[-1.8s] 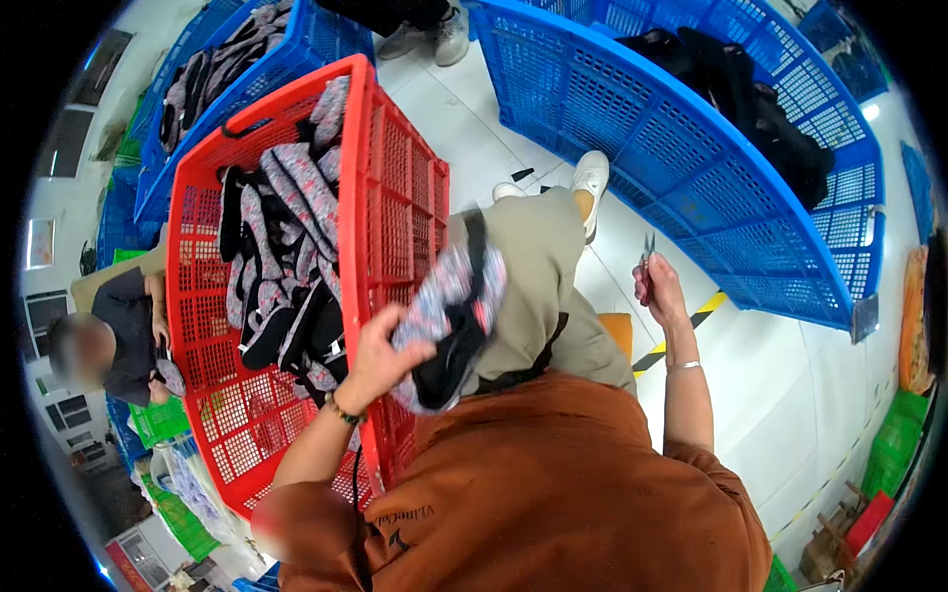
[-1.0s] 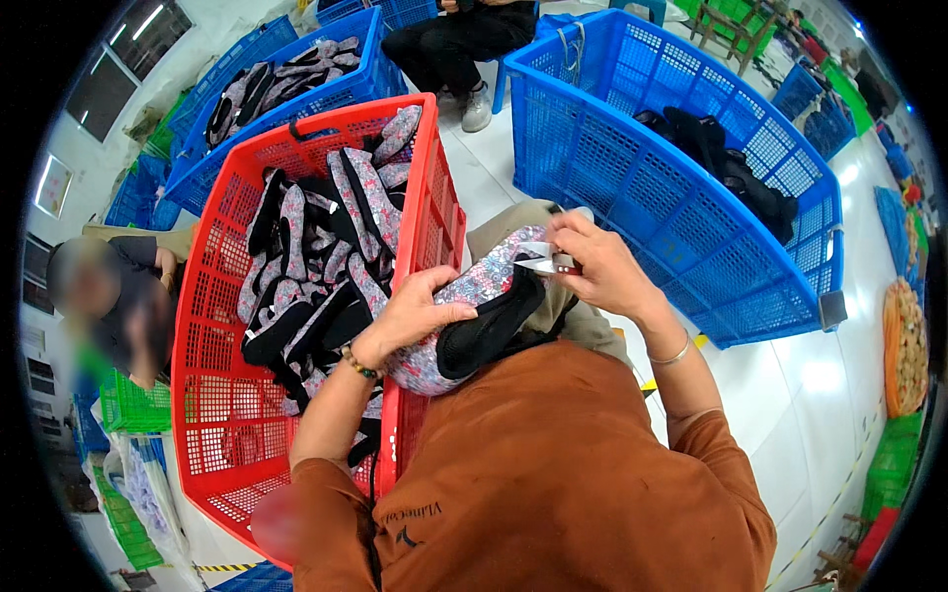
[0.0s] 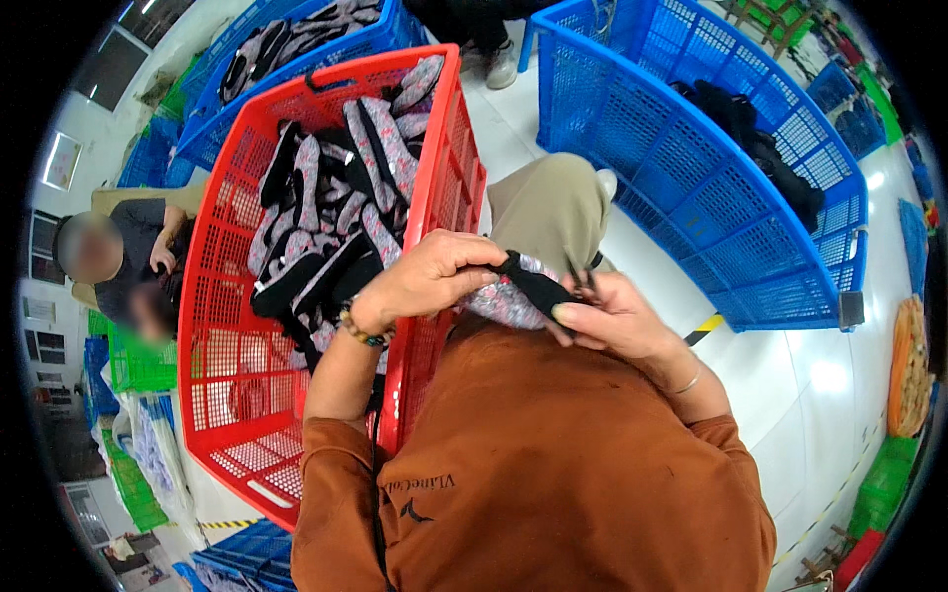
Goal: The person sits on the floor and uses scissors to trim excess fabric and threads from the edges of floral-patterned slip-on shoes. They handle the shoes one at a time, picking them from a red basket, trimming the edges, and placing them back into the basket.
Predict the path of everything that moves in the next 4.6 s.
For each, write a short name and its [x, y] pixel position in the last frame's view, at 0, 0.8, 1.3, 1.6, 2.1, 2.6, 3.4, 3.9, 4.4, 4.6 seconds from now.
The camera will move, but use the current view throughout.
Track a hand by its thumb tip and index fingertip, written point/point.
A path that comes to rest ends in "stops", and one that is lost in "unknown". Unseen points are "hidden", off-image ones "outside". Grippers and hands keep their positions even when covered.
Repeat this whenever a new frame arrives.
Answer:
small metal thread scissors: [581, 281] [548, 303] [573, 274] [591, 263] [574, 314] [563, 327] [547, 326] stops
floral slip-on shoe with black sole: [511, 293] [499, 340] [510, 331] [516, 332] [499, 359] [503, 356] [515, 353] stops
left hand: [495, 282]/[510, 272] [497, 326]/[502, 315] [526, 341]/[530, 295] [533, 315]/[543, 300] [514, 335]/[525, 337] [516, 301]/[519, 302] [508, 359]/[519, 345] [499, 332]/[524, 321] stops
right hand: [557, 306]/[555, 322] [526, 344]/[522, 297] [534, 314]/[538, 303] [546, 295]/[547, 284] [575, 333]/[574, 323] [570, 346]/[586, 320] [551, 347]/[577, 320] stops

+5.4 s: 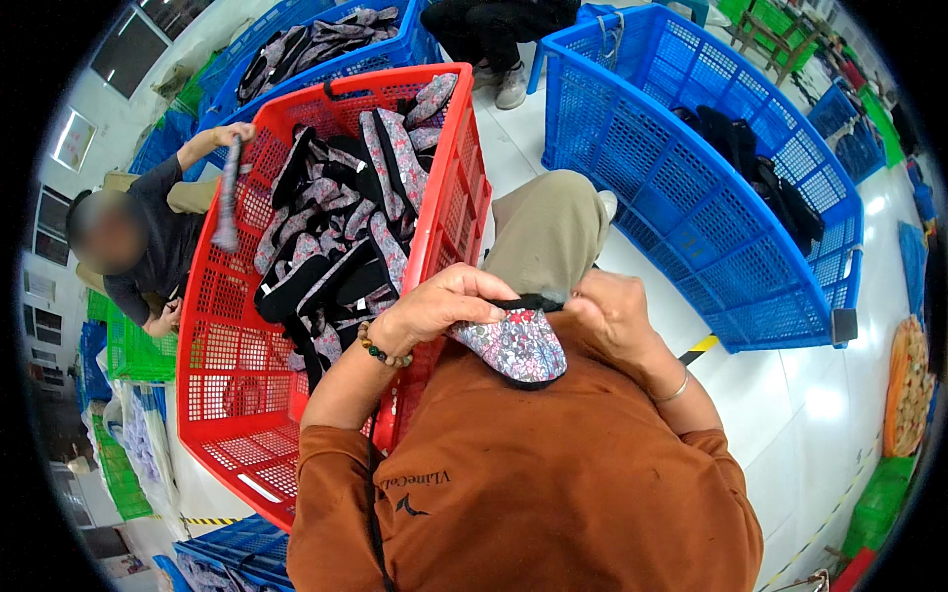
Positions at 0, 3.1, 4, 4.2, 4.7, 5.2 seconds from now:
small metal thread scissors: hidden [529, 329] [521, 312] [543, 317] [617, 217] [558, 261]
right hand: [565, 305]/[579, 298] [522, 345]/[524, 333] [523, 309]/[517, 295] [540, 313]/[529, 303] [597, 233]/[604, 229] [553, 279]/[532, 270]

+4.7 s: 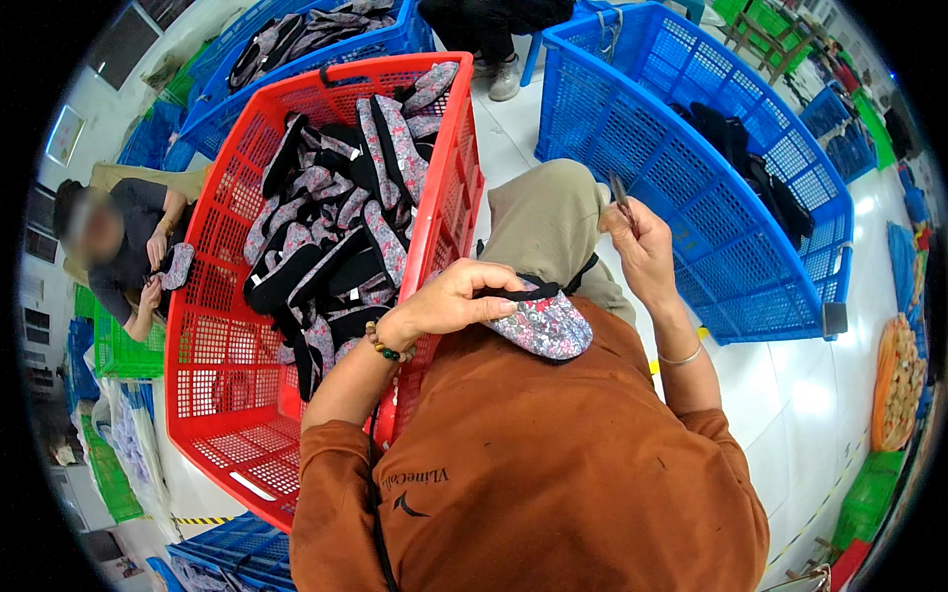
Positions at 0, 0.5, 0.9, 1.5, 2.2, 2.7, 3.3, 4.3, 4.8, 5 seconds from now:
small metal thread scissors: [624, 204] [564, 246] [551, 211] [577, 196] [614, 176] [593, 170] [587, 211] [589, 210] [591, 214] [575, 214]
floral slip-on shoe with black sole: [533, 318] [520, 300] [508, 248] [498, 196] [492, 218] [499, 236] [485, 228] stops
left hand: [513, 314]/[524, 303] [491, 335]/[504, 336] [498, 340]/[495, 339] [498, 247]/[491, 215] [485, 285]/[489, 266] [476, 297]/[482, 273] [475, 294]/[477, 276] [481, 298]/[481, 281] stops
right hand: [603, 219]/[610, 216] [561, 263]/[537, 256] [547, 219]/[531, 228] [497, 235]/[514, 177] [582, 193]/[578, 200] [555, 186]/[571, 159] [583, 228]/[605, 225] [583, 225]/[611, 219] [586, 226]/[614, 225] [572, 230]/[596, 228]

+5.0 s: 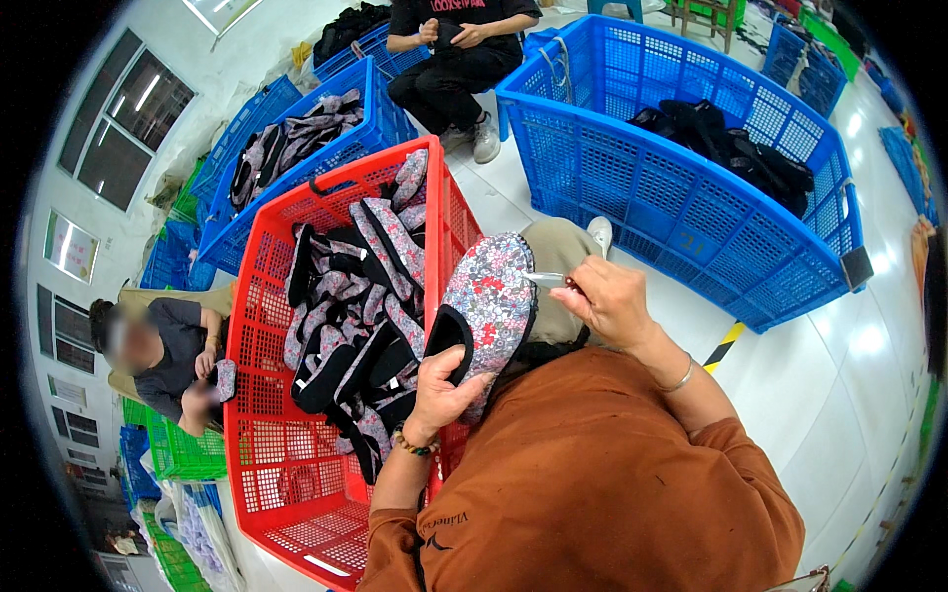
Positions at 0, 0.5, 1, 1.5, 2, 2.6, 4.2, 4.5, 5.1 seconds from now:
small metal thread scissors: [552, 280] [617, 217] [567, 289] [545, 307] [540, 293] [535, 299] hidden [583, 209] [538, 286]
floral slip-on shoe with black sole: [483, 315] [486, 308] [477, 313] [416, 310] [396, 314] [396, 321] [693, 76] hidden hidden
floral slip-on shoe with black sole: [403, 323] [403, 323] [403, 323] [403, 323] [403, 323] [403, 323] [403, 323] [403, 323] [394, 352]
left hand: [490, 376]/[487, 362] [488, 375]/[485, 364] [480, 357]/[476, 335] [454, 341]/[441, 315] [435, 342]/[411, 314] [443, 349]/[416, 322] [409, 335]/[413, 327] [385, 363]/[388, 367] [419, 355]/[420, 354]
right hand: [553, 296]/[576, 286] [586, 232]/[592, 228] [543, 333]/[539, 290] [521, 325]/[519, 304] [548, 310]/[567, 304] [538, 316]/[562, 307] [700, 150]/[677, 152] [570, 218]/[563, 225] [528, 282]/[522, 279]

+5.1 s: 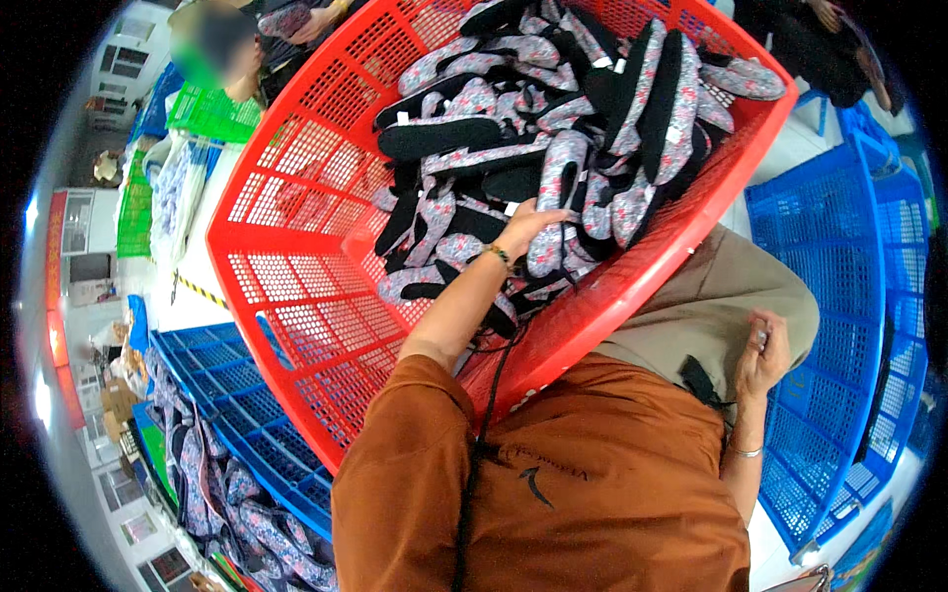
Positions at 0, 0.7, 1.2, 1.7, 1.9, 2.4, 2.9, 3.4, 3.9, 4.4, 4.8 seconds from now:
small metal thread scissors: [761, 339] hidden hidden hidden hidden hidden [805, 364] [792, 355] [784, 351] [773, 351] [824, 375]
floral slip-on shoe with black sole: [483, 302] [483, 302] [484, 284] [421, 281] [422, 277] [418, 273] [409, 244] [455, 237] [439, 226] [540, 151] [768, 462]
floral slip-on shoe with black sole: [412, 284] [412, 284] [412, 284] [412, 284] [395, 284] [387, 281] [362, 225] [416, 206] [384, 178] [488, 85] [903, 464]
floral slip-on shoe with black sole: [557, 192] [569, 170] stops
left hand: [568, 213]/[566, 207] [471, 276]/[462, 281] [496, 289]/[490, 290] [413, 281]/[427, 279] [418, 277]/[435, 280] [416, 276]/[431, 274] [421, 259]/[413, 249] [444, 255]/[433, 236] [425, 246]/[418, 216] [517, 165]/[513, 148] [681, 377]/[735, 280]
right hand: [760, 324]/[759, 313] [805, 354]/[804, 345] [809, 352]/[808, 346] [812, 356]/[813, 352] [812, 356]/[815, 356] [807, 349]/[809, 351] [806, 351]/[810, 350] [794, 345]/[796, 344] [782, 347]/[791, 339] [777, 344]/[783, 338] [815, 375]/[796, 344]

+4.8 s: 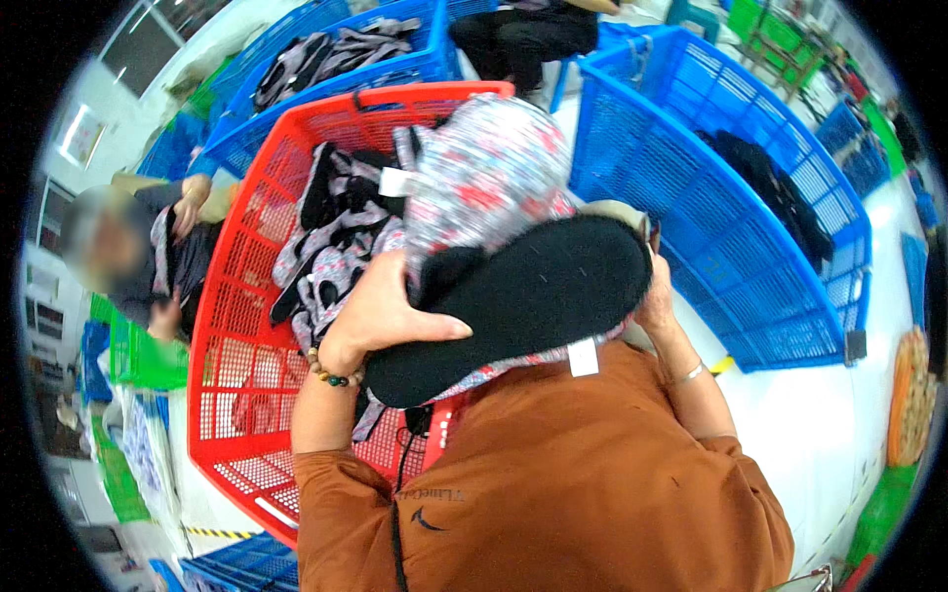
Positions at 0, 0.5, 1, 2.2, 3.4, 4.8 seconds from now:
small metal thread scissors: [655, 237] [707, 287] [697, 301] [680, 222] [621, 218] [608, 244]
floral slip-on shoe with black sole: [511, 311] [584, 351] [591, 349] [547, 187] [589, 296] [590, 301]
floral slip-on shoe with black sole: [481, 192] [628, 278] [643, 277] [599, 341] stops
left hand: [464, 328]/[459, 253] [591, 330]/[578, 296] [587, 305]/[571, 281] [494, 178]/[502, 154] [586, 296]/[592, 263] [586, 279]/[594, 258]
right hand: [643, 245]/[614, 244] [690, 295]/[682, 305] [679, 324]/[677, 320] [640, 236]/[640, 218] [600, 255]/[599, 254] [613, 265]/[618, 259]

